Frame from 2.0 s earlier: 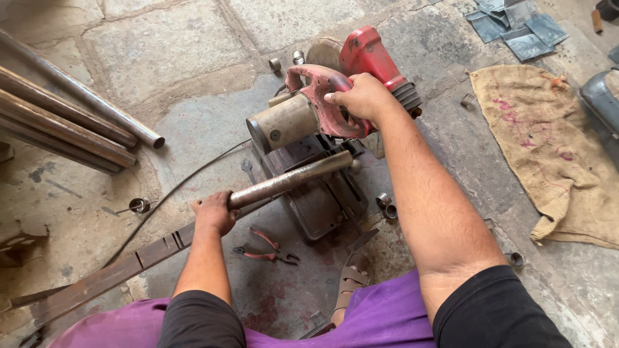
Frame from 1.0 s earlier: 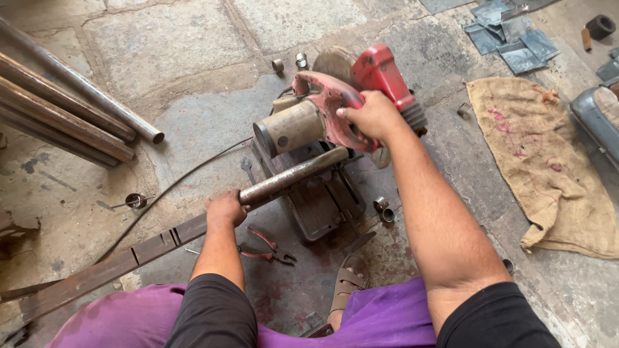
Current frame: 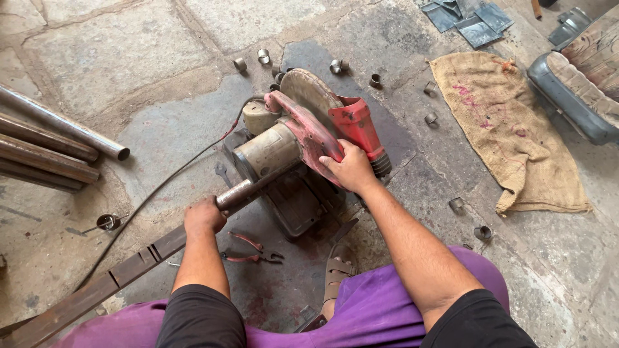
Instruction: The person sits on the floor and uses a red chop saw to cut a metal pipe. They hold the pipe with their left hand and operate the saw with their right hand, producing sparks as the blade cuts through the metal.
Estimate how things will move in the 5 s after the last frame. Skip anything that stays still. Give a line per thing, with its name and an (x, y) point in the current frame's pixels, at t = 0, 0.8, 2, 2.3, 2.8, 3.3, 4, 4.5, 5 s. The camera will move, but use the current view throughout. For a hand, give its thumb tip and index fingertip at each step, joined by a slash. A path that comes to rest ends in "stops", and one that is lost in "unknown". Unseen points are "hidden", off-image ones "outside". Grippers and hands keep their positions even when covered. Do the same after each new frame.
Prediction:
red chop saw: (305, 135) (305, 137) (304, 138) (303, 139) (304, 142) (304, 143) stops
right hand: (320, 159)/(334, 142) (321, 160)/(332, 148) (321, 163)/(330, 151) (321, 164)/(330, 153) (322, 167)/(330, 156) (323, 171)/(331, 160) (321, 174)/(331, 162) (321, 178)/(332, 164) (321, 180)/(332, 166)

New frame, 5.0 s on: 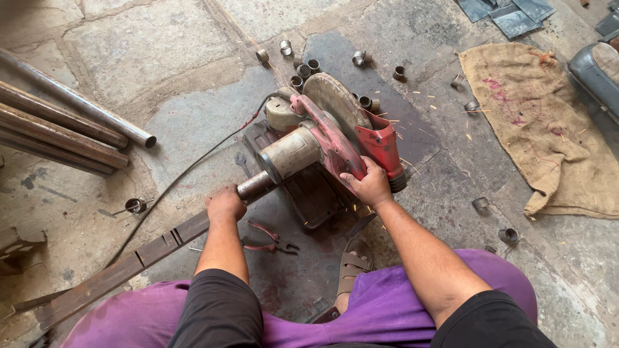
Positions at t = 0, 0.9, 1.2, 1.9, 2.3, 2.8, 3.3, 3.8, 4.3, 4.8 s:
red chop saw: (326, 141) (320, 115) (318, 105) (313, 107) (311, 108) (313, 113) (314, 122) (314, 130) stops
shiny steel pipe: (262, 183) (276, 171) (281, 166) (280, 169) (278, 169) (276, 171) (273, 173) (260, 181) stops
left hand: (245, 203)/(234, 190) (235, 203)/(234, 181) (244, 199)/(234, 186) (246, 209)/(232, 186) (242, 203)/(232, 189) (234, 207)/(231, 189) stops
right hand: (341, 174)/(353, 160) (331, 132)/(344, 115) (323, 106)/(333, 99) (319, 107)/(329, 102) (319, 109)/(329, 103) (324, 118)/(336, 113) (330, 140)/(344, 129) (333, 154)/(343, 144) stops

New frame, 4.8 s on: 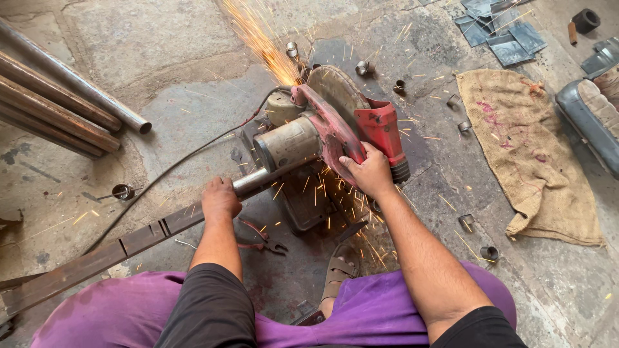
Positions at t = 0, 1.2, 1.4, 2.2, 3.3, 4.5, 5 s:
red chop saw: (325, 132) (327, 137) (327, 138) (328, 140) (329, 138) (317, 100) (322, 118)
shiny steel pipe: (260, 178) (260, 179) (260, 179) (261, 179) (260, 177) (281, 165) (277, 168)
right hand: (341, 159)/(349, 149) (342, 166)/(351, 154) (342, 168)/(351, 155) (343, 170)/(352, 158) (343, 168)/(355, 154) (324, 94)/(329, 90) (335, 134)/(346, 126)

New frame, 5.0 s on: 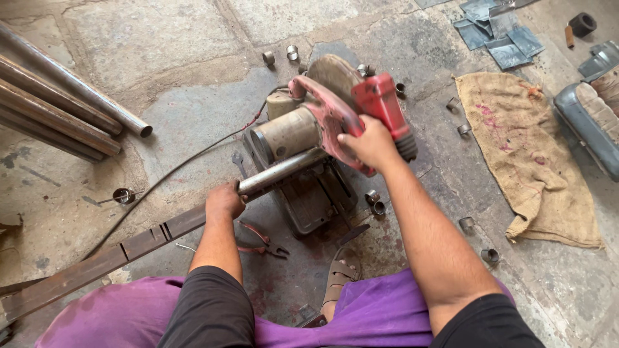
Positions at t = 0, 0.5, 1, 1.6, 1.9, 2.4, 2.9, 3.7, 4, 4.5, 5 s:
red chop saw: (326, 122) (327, 132) (327, 135) (327, 135) (327, 135) (327, 135) (328, 136) (328, 138) stops
shiny steel pipe: (280, 171) (265, 177) (262, 178) stops
right hand: (339, 138)/(350, 129) (344, 154)/(354, 142) (344, 159)/(354, 145) (344, 159)/(353, 145) (345, 158)/(353, 147) (344, 158)/(352, 147) (345, 160)/(353, 149) (344, 164)/(352, 152) (344, 165)/(353, 153) (345, 167)/(353, 156) (345, 169)/(353, 158)

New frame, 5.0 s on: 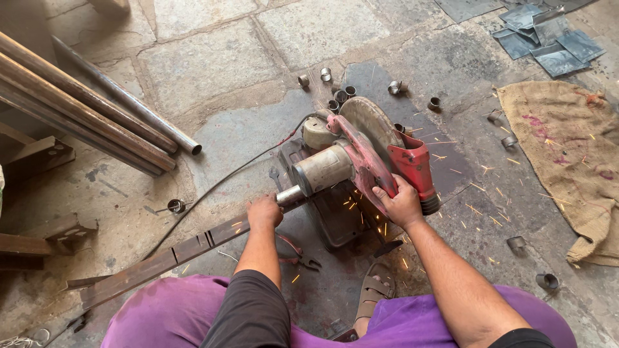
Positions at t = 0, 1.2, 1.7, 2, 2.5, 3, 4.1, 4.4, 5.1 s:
red chop saw: (358, 160) (356, 164) (356, 160) (359, 148) (356, 133) (354, 134) (356, 155) stops
shiny steel pipe: (293, 194) (292, 196) (294, 197) (308, 188) (314, 187) (314, 187) (296, 196) stops
right hand: (375, 188)/(383, 177) (373, 193)/(384, 183) (374, 187)/(385, 177) (371, 161)/(384, 152) (365, 136)/(375, 133) (364, 137)/(375, 135) (373, 178)/(383, 169) (373, 179)/(383, 170) (377, 181)/(385, 169)

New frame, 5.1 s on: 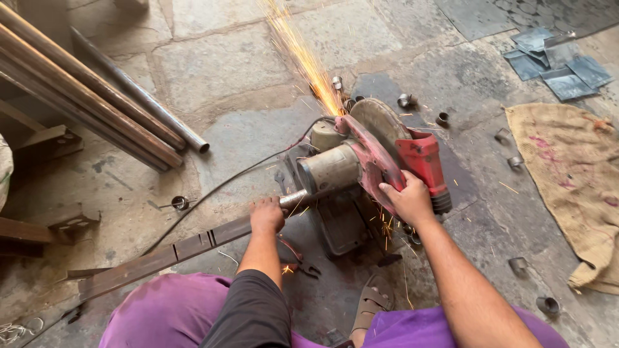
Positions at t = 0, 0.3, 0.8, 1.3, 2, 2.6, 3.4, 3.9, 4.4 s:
right hand: (382, 185)/(390, 174) (383, 185)/(391, 177) (383, 188)/(392, 178) (383, 190)/(391, 181) (383, 194)/(391, 184) (383, 197)/(391, 188) (382, 200)/(391, 192) (382, 200)/(391, 192) (381, 198)/(391, 187)

